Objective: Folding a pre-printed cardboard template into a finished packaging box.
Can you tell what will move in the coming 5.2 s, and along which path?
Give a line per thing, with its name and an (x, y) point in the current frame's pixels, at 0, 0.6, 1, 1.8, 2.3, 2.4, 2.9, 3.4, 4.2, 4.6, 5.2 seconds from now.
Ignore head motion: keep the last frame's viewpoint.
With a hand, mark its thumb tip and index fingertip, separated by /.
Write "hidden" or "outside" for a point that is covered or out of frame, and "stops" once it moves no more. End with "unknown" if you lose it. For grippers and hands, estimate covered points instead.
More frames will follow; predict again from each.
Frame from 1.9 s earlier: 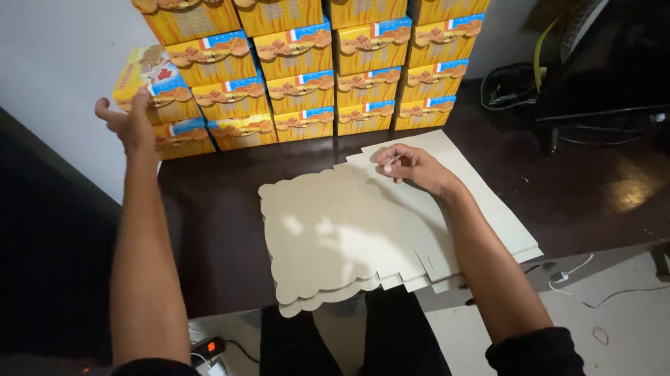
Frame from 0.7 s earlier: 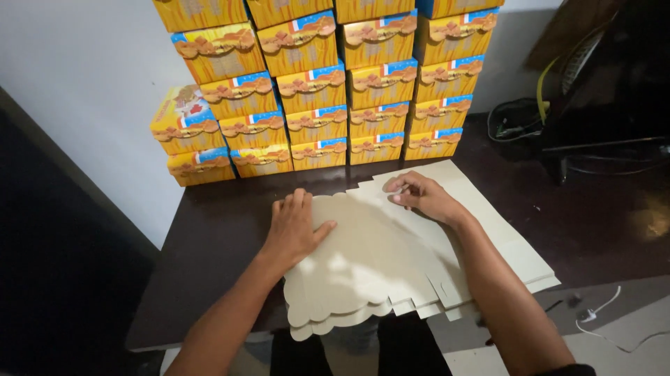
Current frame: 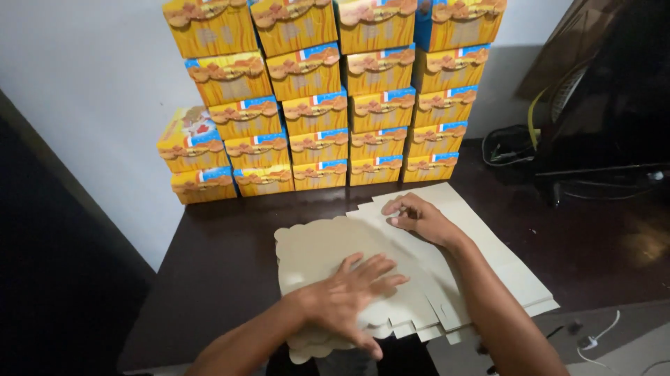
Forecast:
yellow printed cardboard box template: (403, 261) (400, 256) (389, 255) (365, 250) (362, 247) (361, 241) (356, 218) (354, 226) (356, 217) (345, 169) (297, 114)
left hand: (377, 356)/(409, 279) (377, 350)/(403, 290) (364, 346)/(392, 285) (349, 309)/(358, 271) (351, 281)/(354, 284) (350, 274)/(349, 275) (351, 273)/(357, 287) (383, 245)/(391, 231) (349, 261)/(353, 245) (311, 203)/(312, 193) (254, 184)/(246, 184)
right hand: (392, 219)/(388, 213) (460, 233)/(455, 213) (470, 248)/(476, 234) (445, 340)/(412, 271) (441, 320)/(413, 275) (445, 304)/(423, 276) (447, 209)/(447, 209) (414, 217)/(425, 221) (413, 212)/(423, 215) (456, 246)/(480, 213) (435, 327)/(412, 277)

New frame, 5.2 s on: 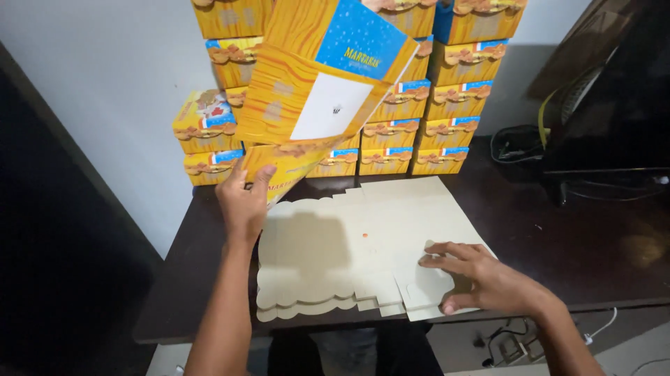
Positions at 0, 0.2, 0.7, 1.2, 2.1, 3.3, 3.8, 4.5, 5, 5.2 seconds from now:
yellow printed cardboard box template: (314, 99) (328, 105) (361, 137) (368, 203) (373, 218) (375, 214) (371, 218) (354, 227) (348, 233) (351, 237)
left hand: (271, 166)/(262, 166) (287, 171)/(271, 160) (320, 183)/(310, 175) (361, 234)/(365, 228) (386, 246)/(364, 261) (381, 237)/(375, 211) (376, 258)/(373, 263) (395, 287)/(396, 233) (376, 274)/(403, 257) (392, 285)/(401, 284)
right hand: (440, 312)/(420, 265) (422, 283)/(415, 261) (389, 289)/(380, 322) (405, 226)/(389, 228) (398, 232)/(399, 233) (406, 242)/(389, 228) (490, 297)/(479, 236) (451, 270)/(454, 225) (449, 270)/(449, 206) (453, 277)/(472, 209)

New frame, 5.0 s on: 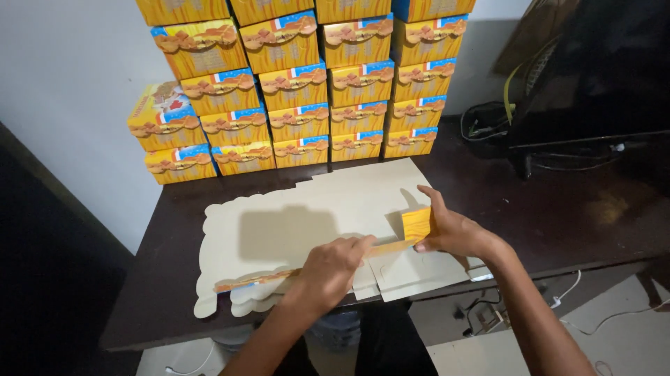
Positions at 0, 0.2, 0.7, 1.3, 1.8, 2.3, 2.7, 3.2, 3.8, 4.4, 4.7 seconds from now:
yellow printed cardboard box template: (319, 221) (322, 225) (355, 230) (356, 231) (361, 224) (354, 220) (364, 216) (350, 214) (342, 215) (339, 216) (333, 219)
left hand: (349, 260)/(374, 241) (364, 269)/(373, 267) (386, 283)/(390, 279) (383, 335)/(388, 280) (382, 307)/(416, 270) (417, 327)/(425, 266) (378, 269)/(377, 277) (419, 241)/(429, 211) (398, 226)/(412, 201) (389, 220)/(396, 213) (382, 219)/(395, 203)
right hand: (420, 249)/(418, 187) (425, 256)/(440, 188) (475, 280)/(461, 260) (457, 288)/(435, 281) (458, 269)/(442, 252) (412, 286)/(447, 208) (456, 251)/(492, 189) (439, 250)/(469, 172) (369, 226)/(385, 190) (391, 181)/(405, 164) (386, 167)/(399, 150)

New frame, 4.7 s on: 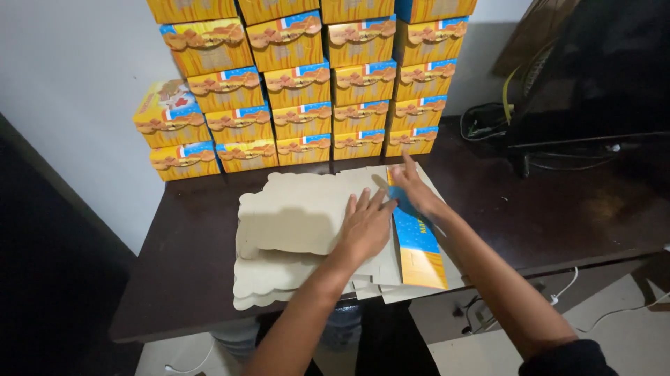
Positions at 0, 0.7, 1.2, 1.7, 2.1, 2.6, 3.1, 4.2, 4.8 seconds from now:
yellow printed cardboard box template: (335, 217) (308, 215) (322, 215) (323, 213) (321, 212) (325, 207) (326, 210) (316, 207) (319, 206)
left hand: (384, 217)/(397, 202) (357, 210)/(354, 186) (388, 270)/(385, 237) (376, 242)/(372, 246) (362, 230)/(362, 231) (383, 226)/(387, 229) (397, 237)/(399, 234) (382, 209)/(396, 195) (386, 213)/(405, 197)
right hand: (388, 166)/(400, 150) (386, 259)/(372, 221) (445, 199)/(448, 176) (425, 212)/(408, 203) (428, 230)/(417, 220) (409, 225)/(415, 227) (436, 196)/(434, 205) (405, 242)/(400, 234) (406, 218)/(404, 219)

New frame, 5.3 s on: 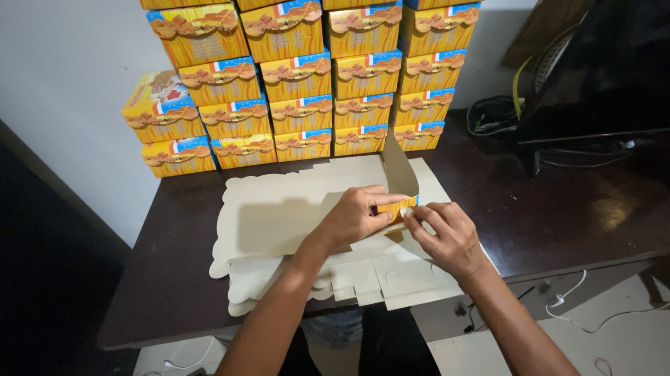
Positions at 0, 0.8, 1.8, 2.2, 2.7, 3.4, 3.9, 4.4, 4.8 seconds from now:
left hand: (389, 216)/(408, 196) (396, 233)/(411, 218) (392, 228)/(402, 217) (392, 227)/(401, 224) (393, 201)/(399, 207) (400, 223)/(392, 227) (393, 230)/(401, 231) (368, 242)/(372, 223) (352, 252)/(354, 235)
right hand: (411, 217)/(407, 219) (409, 214)/(421, 189) (408, 222)/(407, 217) (406, 219)/(409, 218) (407, 220)/(409, 217) (400, 238)/(397, 228) (402, 228)/(403, 230) (415, 214)/(417, 212) (394, 230)/(391, 207)

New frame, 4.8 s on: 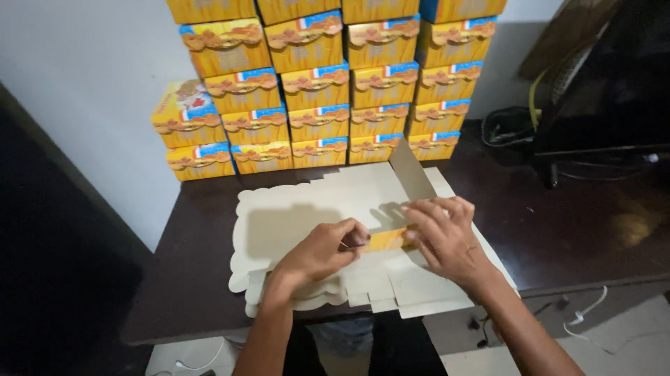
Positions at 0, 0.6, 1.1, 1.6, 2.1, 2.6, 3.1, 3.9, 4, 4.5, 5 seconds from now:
yellow printed cardboard box template: (335, 214) (341, 223) (357, 233) (350, 240) (379, 212) (366, 211) (352, 224) (360, 203) (360, 204) (374, 201) (378, 207)
left hand: (364, 256)/(366, 240) (366, 257)/(385, 261) (330, 319)/(340, 295) (370, 329)/(352, 336) (473, 257)/(513, 204) (432, 275)/(452, 263) (371, 267)/(377, 265) (404, 224)/(411, 233) (406, 225)/(413, 234) (430, 249)/(429, 251) (441, 264)/(439, 261)
right hand: (405, 236)/(403, 213) (408, 248)/(401, 256) (439, 261)/(431, 270) (432, 275)/(426, 282) (424, 268)/(417, 229) (424, 267)/(416, 265) (415, 262)/(412, 263) (428, 262)/(426, 258) (427, 265)/(424, 259) (419, 267)/(424, 262) (419, 268)/(424, 266)

